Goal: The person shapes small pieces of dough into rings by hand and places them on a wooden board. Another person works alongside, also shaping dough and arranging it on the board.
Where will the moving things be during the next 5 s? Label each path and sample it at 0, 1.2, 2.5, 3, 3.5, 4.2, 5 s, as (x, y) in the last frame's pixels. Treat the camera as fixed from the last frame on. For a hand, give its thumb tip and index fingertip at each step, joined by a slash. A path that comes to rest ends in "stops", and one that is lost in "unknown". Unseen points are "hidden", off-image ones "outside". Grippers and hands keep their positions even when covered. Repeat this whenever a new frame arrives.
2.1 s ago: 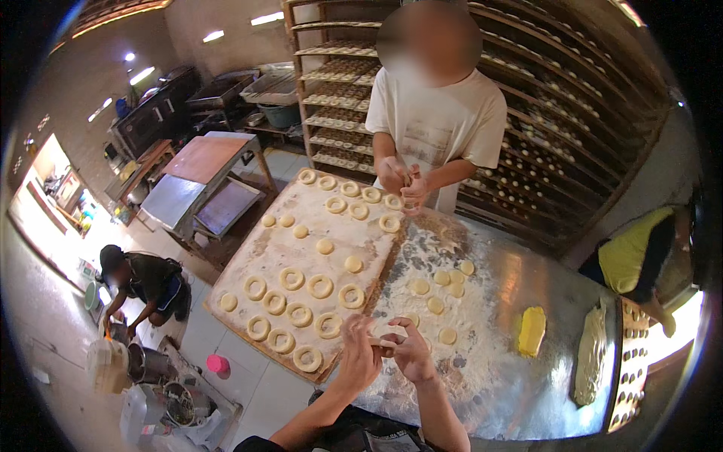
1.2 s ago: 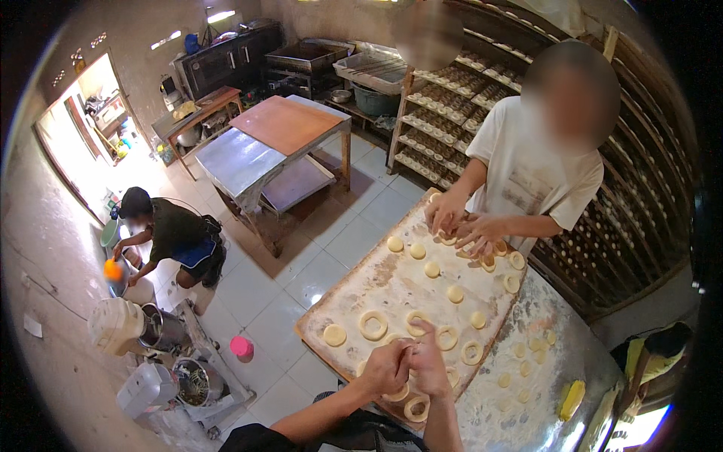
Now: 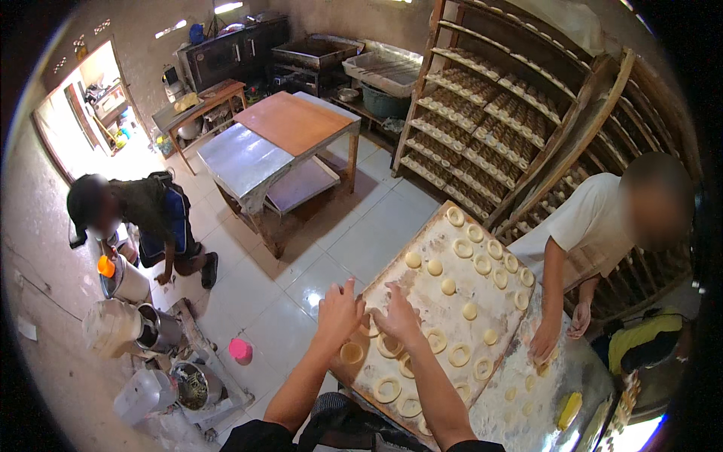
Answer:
dough piece: (351, 353) (393, 362) (510, 413) (479, 427) (403, 404) (387, 383) (371, 368)
left hand: (363, 303)/(350, 279) (397, 360)/(402, 346) (495, 415)/(512, 401) (468, 416)/(463, 402) (398, 386)/(398, 381) (376, 363)/(375, 361) (363, 361)/(356, 342)
right hand: (373, 311)/(392, 287) (463, 397)/(467, 383) (496, 419)/(504, 395) (492, 409)/(469, 386) (390, 405)/(394, 387) (402, 360)/(400, 338) (395, 367)/(414, 354)

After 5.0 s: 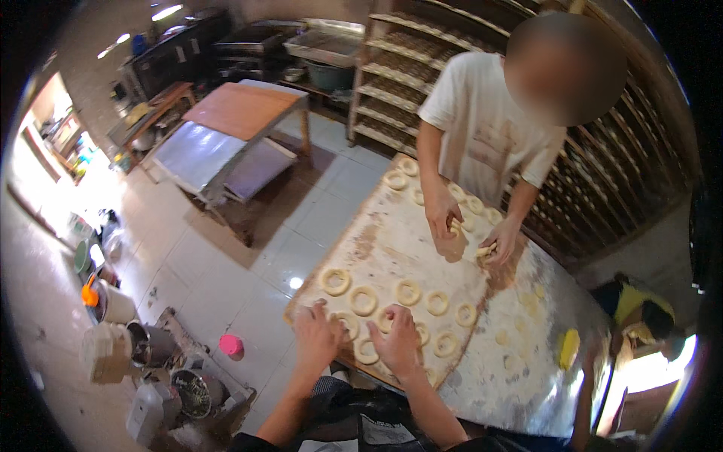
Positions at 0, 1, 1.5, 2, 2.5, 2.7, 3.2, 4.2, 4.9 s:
dough piece: (345, 328) (362, 337) stops
dough piece: (503, 337) (504, 346) (511, 357) (497, 349) (438, 356) (397, 348) (347, 324) (311, 311) (311, 311)
left hand: (340, 325)/(328, 306) (499, 351)/(494, 345) (509, 360)/(507, 353) (488, 349)/(485, 341) (417, 341)/(413, 333) (376, 328)/(376, 324) (328, 309)/(328, 302) (304, 308)/(286, 287) (505, 372)/(501, 363)
right hand: (373, 326)/(390, 309) (504, 350)/(512, 341) (509, 344)/(531, 330) (507, 351)/(490, 333) (438, 337)/(428, 314) (392, 346)/(379, 322) (368, 293)/(347, 281) (352, 326)/(361, 301) (505, 370)/(515, 361)

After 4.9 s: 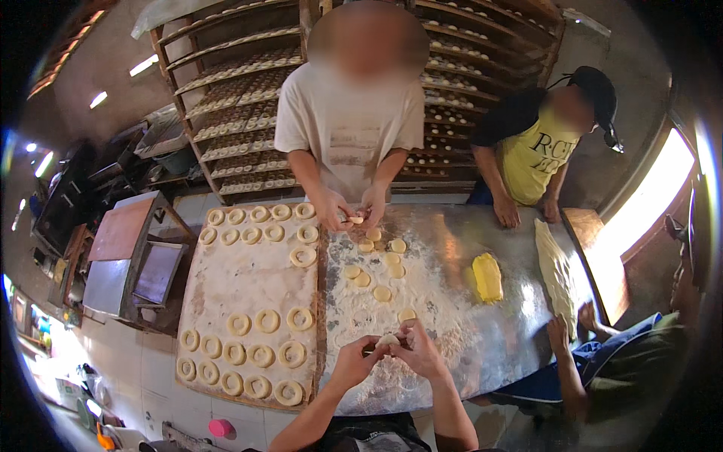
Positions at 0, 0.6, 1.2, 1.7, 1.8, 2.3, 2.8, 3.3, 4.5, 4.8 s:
dough piece: (387, 341) (364, 347) (232, 339) (212, 323) (209, 321) (214, 312) stops
dough piece: (407, 315) (407, 315) (407, 315) (407, 315) (407, 315) (407, 314) (408, 314) (408, 313) (306, 335) (251, 331)
left hand: (385, 349)/(381, 341) (365, 346)/(359, 324) (251, 332)/(251, 327) (218, 318)/(220, 312) (217, 313)/(218, 307) (221, 297)/(212, 283) (225, 321)/(212, 299) (319, 321)/(321, 306) (303, 335)/(298, 315) (258, 327)/(258, 322)
right hand: (389, 346)/(400, 331) (390, 323)/(374, 317) (251, 326)/(256, 309) (234, 305)/(235, 298) (232, 302)/(230, 292) (231, 299)/(244, 268) (245, 314)/(251, 286) (412, 312)/(421, 307) (323, 320)/(323, 302) (255, 320)/(264, 297)

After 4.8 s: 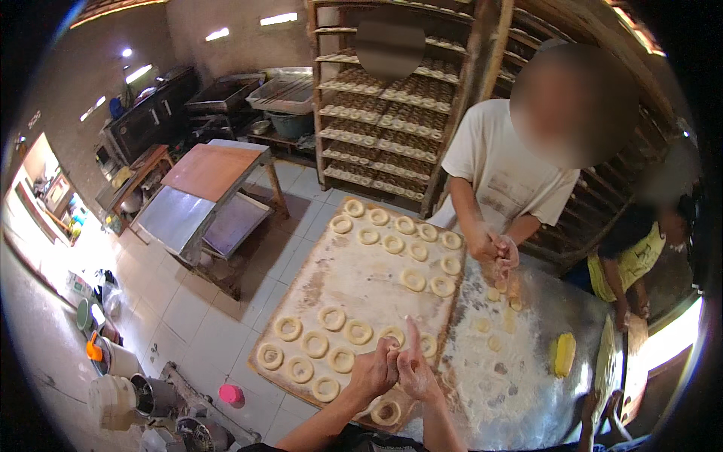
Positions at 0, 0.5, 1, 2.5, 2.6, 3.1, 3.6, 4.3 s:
dough piece: (398, 356) (335, 335) (325, 309) (302, 301) stops
dough piece: hidden hidden hidden (491, 342) (493, 338) (506, 369) (463, 366) (412, 358)
left hand: (395, 351)/(393, 344) (328, 319)/(326, 310) (309, 298)/(311, 291) (438, 353)/(442, 339) (461, 358)/(462, 346) (488, 371)/(487, 359) (447, 360)/(449, 340) (405, 338)/(405, 331)
right hand: (408, 347)/(409, 322) (359, 319)/(352, 296) (335, 292)/(333, 279) (488, 343)/(497, 340) (482, 341)/(492, 336) (492, 368)/(507, 344) (479, 360)/(469, 340) (433, 353)/(429, 328)

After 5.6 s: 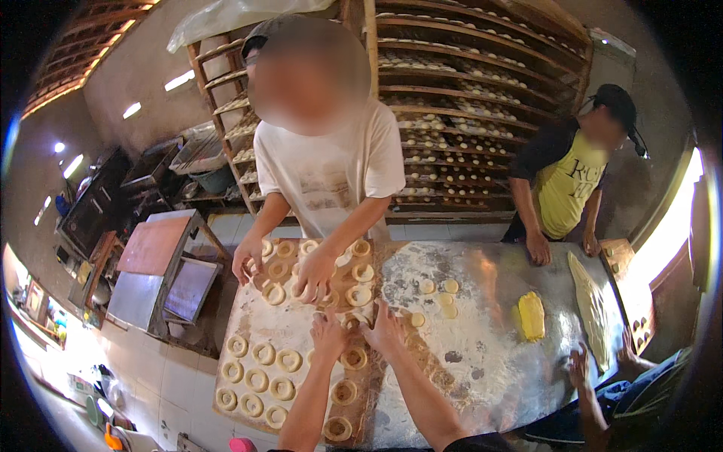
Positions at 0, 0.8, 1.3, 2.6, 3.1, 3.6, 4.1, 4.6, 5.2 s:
dough piece: (417, 320) (409, 342) (367, 368) (331, 332) (321, 328) stops
dough piece: hidden hidden hidden hidden hidden (445, 307) (443, 306) (437, 342) (369, 359)
left hand: (345, 328)/(329, 310) (407, 352)/(402, 347) (351, 358)/(352, 343) (326, 317)/(326, 312) (321, 309)/(310, 289) (322, 328)/(313, 299) (407, 336)/(402, 322) (428, 344)/(425, 328) (357, 349)/(356, 339)
right hand: (368, 324)/(387, 301) (409, 343)/(419, 323) (387, 344)/(375, 335) (339, 318)/(339, 305) (336, 317)/(359, 287) (358, 328)/(373, 304) (436, 320)/(445, 311) (432, 327)/(447, 303) (379, 337)/(368, 323)

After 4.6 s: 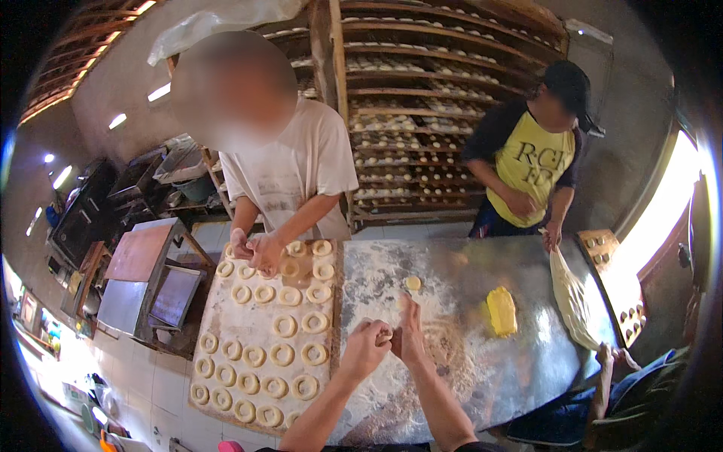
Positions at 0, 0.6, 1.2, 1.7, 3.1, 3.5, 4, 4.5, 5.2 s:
dough piece: (391, 337) (320, 352) (267, 349) (265, 329) (260, 324) (260, 324) (260, 324) (260, 324) hidden
dough piece: (413, 282) (413, 282) hidden hidden (409, 283) (403, 331) (373, 339) (272, 345) (212, 309)
left hand: (384, 339)/(381, 323) (310, 343)/(311, 333) (261, 335)/(263, 329) (253, 313)/(254, 312) (336, 329)/(333, 316) (404, 336)/(398, 327) (378, 340)/(373, 320) (282, 336)/(279, 327) (230, 307)/(234, 304)
right hand: (389, 322)/(402, 298) (328, 330)/(321, 318) (268, 331)/(273, 318) (265, 312)/(266, 300) (409, 285)/(417, 277) (403, 332)/(413, 318) (399, 318)/(390, 312) (294, 317)/(285, 310) (234, 305)/(239, 294)

